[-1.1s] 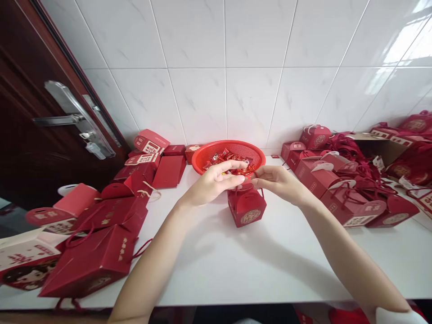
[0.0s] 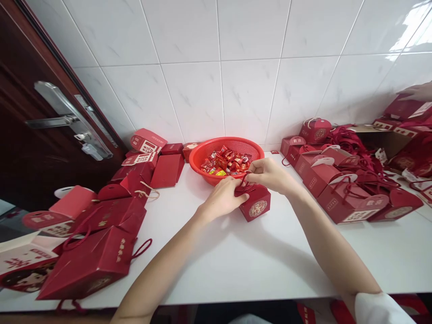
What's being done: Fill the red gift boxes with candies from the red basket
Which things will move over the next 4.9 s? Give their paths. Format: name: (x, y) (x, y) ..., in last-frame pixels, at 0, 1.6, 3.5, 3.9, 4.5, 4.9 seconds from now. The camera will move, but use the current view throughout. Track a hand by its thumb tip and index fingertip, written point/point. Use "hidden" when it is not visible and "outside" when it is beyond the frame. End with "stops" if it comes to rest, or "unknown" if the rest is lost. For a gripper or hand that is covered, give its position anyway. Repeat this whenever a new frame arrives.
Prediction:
small red gift box with round gold emblem: (254, 201) outside hidden hidden hidden hidden
white and red gift box with cartoon couple: (28, 261) (28, 261) (28, 261) (40, 242) (59, 210) (230, 218)
left hand: (246, 195)/(242, 194) (235, 174)/(233, 175) (98, 178)/(89, 176) unknown
right hand: (246, 179)/(252, 179) outside (291, 195)/(290, 196) (282, 199)/(281, 201) (266, 206)/(266, 209) (242, 219)/(233, 197)

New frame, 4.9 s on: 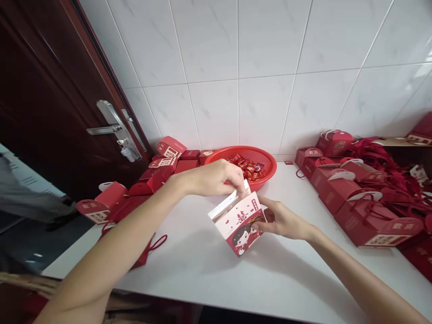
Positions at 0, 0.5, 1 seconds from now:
white and red gift box with cartoon couple: (238, 222) (247, 214) (251, 214)
left hand: (236, 189)/(243, 206) (241, 194)/(255, 198) (250, 193)/(258, 193)
right hand: (250, 226)/(243, 204) (254, 220)/(251, 206) (262, 190)/(259, 202)

